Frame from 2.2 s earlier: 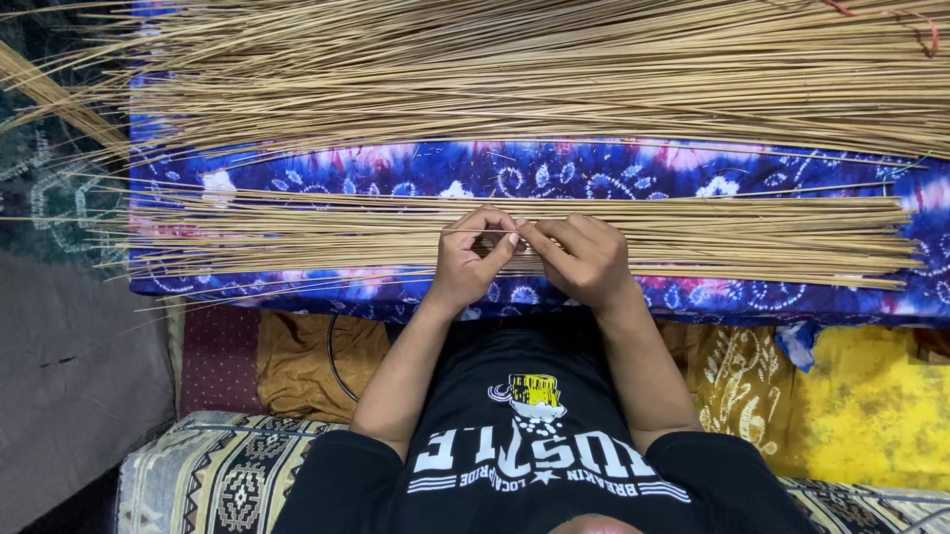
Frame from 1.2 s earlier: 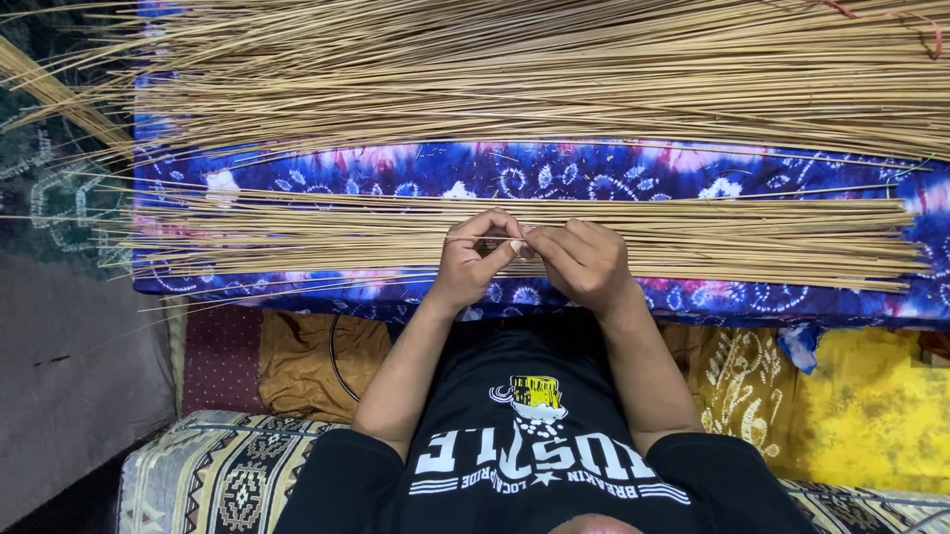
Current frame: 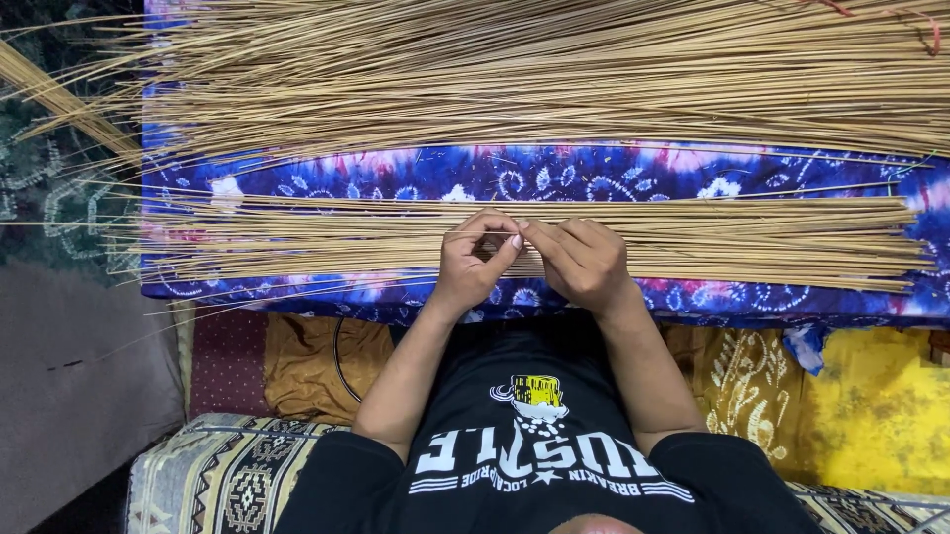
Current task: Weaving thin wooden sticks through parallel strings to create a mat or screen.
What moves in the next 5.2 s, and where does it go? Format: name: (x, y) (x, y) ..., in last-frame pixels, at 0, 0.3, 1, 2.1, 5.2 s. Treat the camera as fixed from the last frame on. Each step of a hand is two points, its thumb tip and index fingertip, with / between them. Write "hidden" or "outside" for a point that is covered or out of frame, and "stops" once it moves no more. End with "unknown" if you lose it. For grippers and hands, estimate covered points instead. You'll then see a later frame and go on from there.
thin wooden stick: (502, 231) (503, 231) (502, 244) (471, 225) hidden
left hand: (520, 238)/(519, 234) (518, 235)/(516, 234) (527, 244)/(525, 240) (427, 227)/(451, 230) (501, 208)/(522, 220)
right hand: (544, 235)/(521, 230) (542, 239)/(519, 230) (549, 245)/(523, 239) (587, 233)/(579, 207) unknown

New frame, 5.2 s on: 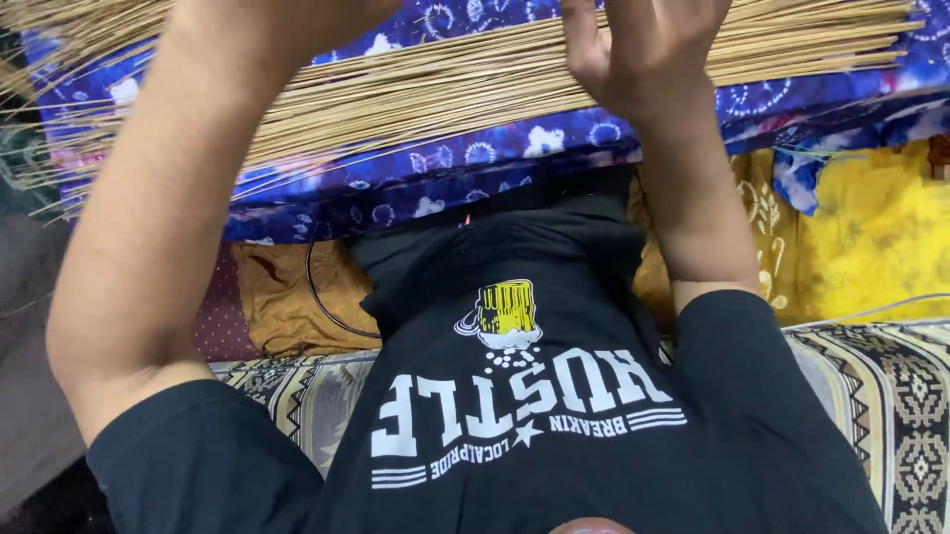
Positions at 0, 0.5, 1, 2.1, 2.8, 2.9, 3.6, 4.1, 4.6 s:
left hand: (419, 5)/(446, 14) (377, 47)/(394, 48) (399, 64)/(400, 64) outside outside outside (474, 3)/outside (483, 12)/(472, 1) (472, 14)/(466, 11)

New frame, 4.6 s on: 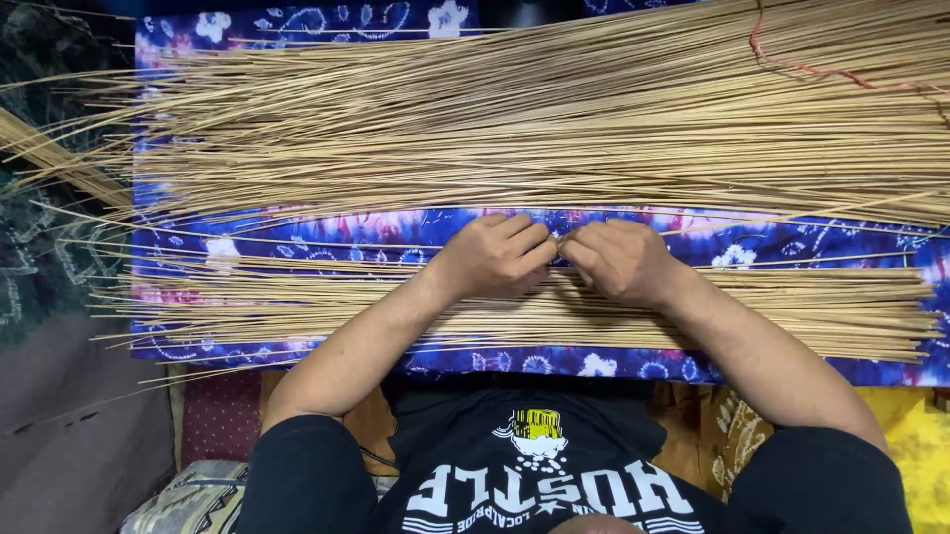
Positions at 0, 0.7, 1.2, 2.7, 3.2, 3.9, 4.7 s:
left hand: (546, 256)/(541, 250) (537, 249)/(539, 253) (520, 251)/(541, 250) (523, 260)/(539, 254) (527, 253)/(541, 249) (524, 251)/(543, 245) (514, 255)/(537, 243)

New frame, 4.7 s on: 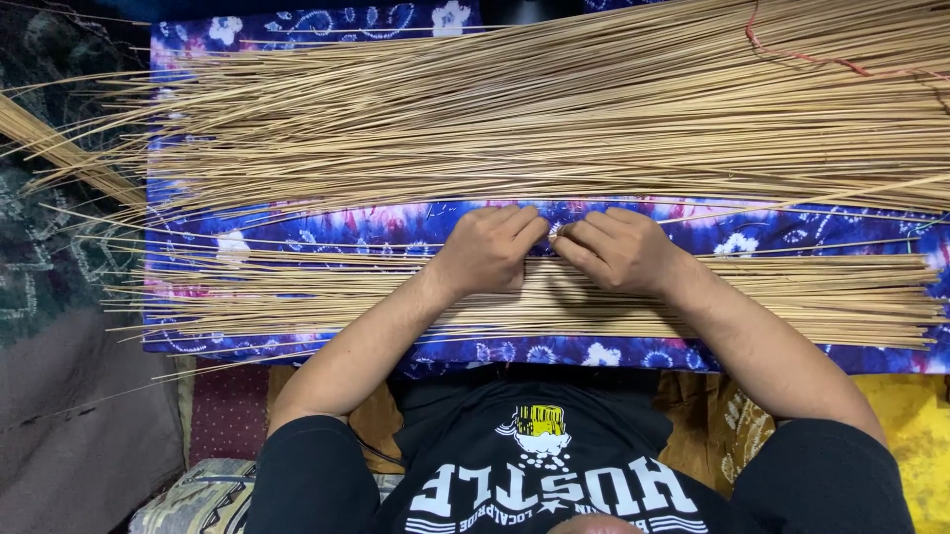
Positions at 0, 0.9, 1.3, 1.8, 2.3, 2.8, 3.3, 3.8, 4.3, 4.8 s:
left hand: (517, 247)/(539, 235) (543, 230)/(541, 231) (539, 232)/(546, 233) (539, 224)/(543, 228) (536, 218)/(538, 222) (537, 227)/(540, 226) (520, 230)/(543, 227) (513, 239)/(541, 225) (511, 236)/(538, 225) (519, 239)/(541, 236)
right hand: (563, 251)/(555, 240) (566, 249)/(550, 236) (579, 244)/(556, 231) (579, 229)/(565, 222) (577, 219)/(565, 213) (581, 230)/(567, 222) (581, 230)/(565, 221) (579, 230)/(562, 225) (575, 225)/(563, 223) (571, 224)/(567, 226)

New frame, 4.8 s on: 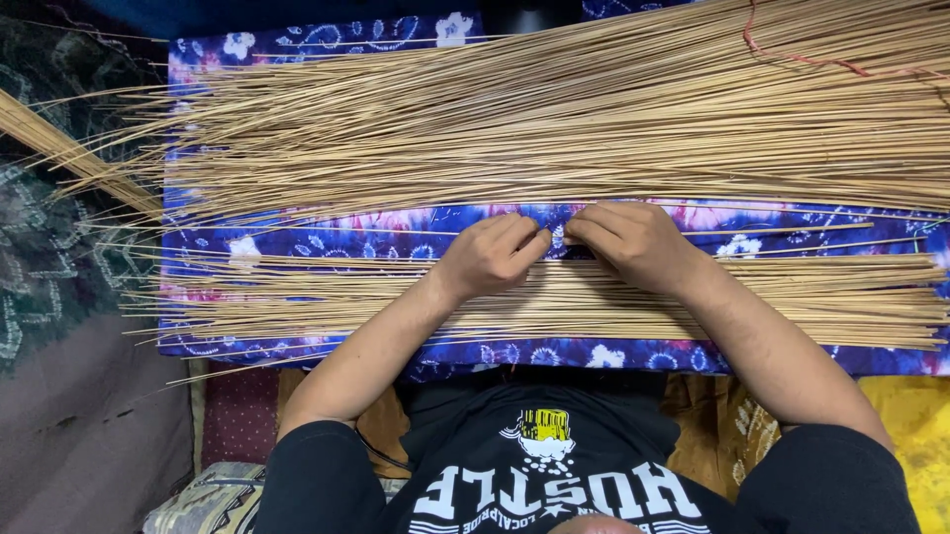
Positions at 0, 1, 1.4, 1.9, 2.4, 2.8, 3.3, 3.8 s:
left hand: (522, 242)/(543, 239) (530, 244)/(544, 242) (528, 243)/(544, 240) (522, 239)/(541, 236) (519, 237)/(543, 230) (524, 228)/(543, 222) (550, 225)/(537, 225) (550, 228)/(537, 227)
right hand: (572, 227)/(569, 229) (575, 230)/(581, 227) (578, 233)/(577, 228) (576, 234)/(573, 229) (593, 220)/(585, 223) (581, 214)/(578, 215) (582, 224)/(573, 224) (581, 227)/(572, 224)

